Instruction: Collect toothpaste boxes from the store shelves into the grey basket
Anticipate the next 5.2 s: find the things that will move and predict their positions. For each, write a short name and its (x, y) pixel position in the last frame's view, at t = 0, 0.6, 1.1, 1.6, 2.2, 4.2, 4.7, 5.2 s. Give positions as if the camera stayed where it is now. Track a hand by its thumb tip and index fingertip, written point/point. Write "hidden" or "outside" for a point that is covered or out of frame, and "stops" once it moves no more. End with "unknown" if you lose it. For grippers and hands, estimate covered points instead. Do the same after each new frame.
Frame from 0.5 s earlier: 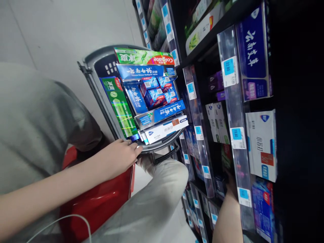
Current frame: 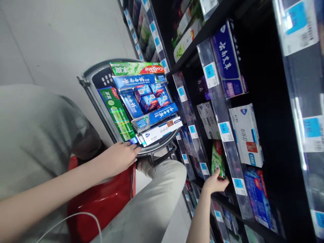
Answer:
green and red Colgate toothpaste box: (218, 159) (177, 175) (148, 157) (150, 169) (157, 174) outside hidden outside
left hand: (134, 157)/(138, 153) (146, 147)/(154, 147) (116, 129)/(127, 132) (117, 143)/(127, 140) (111, 156)/(123, 141) (96, 213)/(120, 168) outside/(108, 198) outside/(124, 207)
right hand: (219, 169)/(223, 174) (201, 188)/(196, 184) (173, 155)/(168, 150) (176, 161)/(172, 155) (179, 170)/(181, 154) outside/(230, 234) outside outside/(193, 190)

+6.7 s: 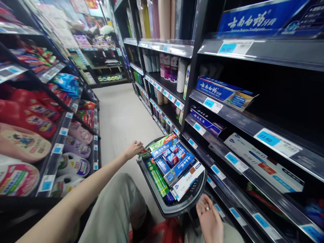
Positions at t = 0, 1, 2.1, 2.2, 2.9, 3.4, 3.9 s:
green and red Colgate toothpaste box: (263, 199) (263, 199) (263, 199) (263, 199) (260, 203) (258, 207) outside
left hand: (141, 149)/(143, 150) (140, 161)/(145, 151) (150, 176)/(150, 172) (158, 190)/(158, 187) (163, 198)/(165, 199) (166, 200)/(169, 198) (152, 215)/(170, 201)
right hand: (214, 203)/(206, 195) (214, 204)/(209, 197) (216, 204)/(212, 202) (218, 204)/(216, 202) unknown

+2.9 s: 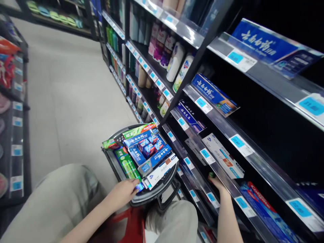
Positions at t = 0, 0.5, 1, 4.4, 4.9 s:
green and red Colgate toothpaste box: (213, 186) (209, 188) (165, 234) hidden hidden
left hand: (136, 189)/(138, 189) (141, 191)/(144, 188) (131, 209)/(150, 192) unknown

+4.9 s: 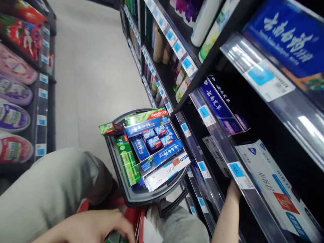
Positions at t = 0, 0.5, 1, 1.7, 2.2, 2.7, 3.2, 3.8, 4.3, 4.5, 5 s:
green and red Colgate toothpaste box: hidden outside (112, 227) (131, 211) (127, 220) (127, 223) (135, 221) (129, 231) (133, 221) (133, 223) (132, 226)

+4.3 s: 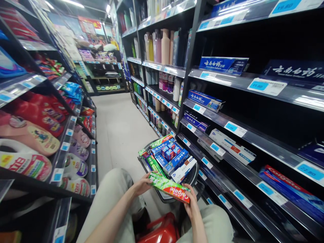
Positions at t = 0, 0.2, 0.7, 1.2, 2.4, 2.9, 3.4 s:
green and red Colgate toothpaste box: (170, 187) (170, 188) (170, 189) (169, 192) (173, 189) (169, 196) (161, 171)
left hand: (152, 182)/(158, 170) (152, 184)/(157, 170) (152, 185)/(157, 174) (151, 186)/(157, 173) (154, 183)/(161, 179) (152, 202)/(163, 192) (154, 183)/(156, 173)
right hand: (185, 190)/(185, 185) (186, 189)/(185, 186) (186, 188)/(185, 185) (189, 186)/(181, 192) (191, 188)/(191, 186) (190, 188)/(188, 183) (192, 185)/(188, 186)

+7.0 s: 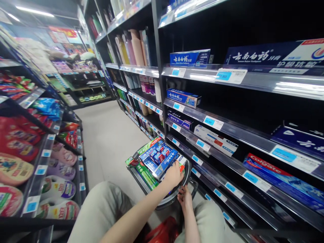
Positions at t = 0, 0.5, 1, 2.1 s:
green and red Colgate toothpaste box: (178, 173) (183, 173) (174, 188) (175, 181)
left hand: (181, 172)/(178, 163) (185, 177)/(185, 170) (163, 209)/(165, 198) (165, 202)/(164, 191)
right hand: (185, 185)/(182, 186) (185, 185)/(182, 186) (176, 187)/(178, 185) unknown

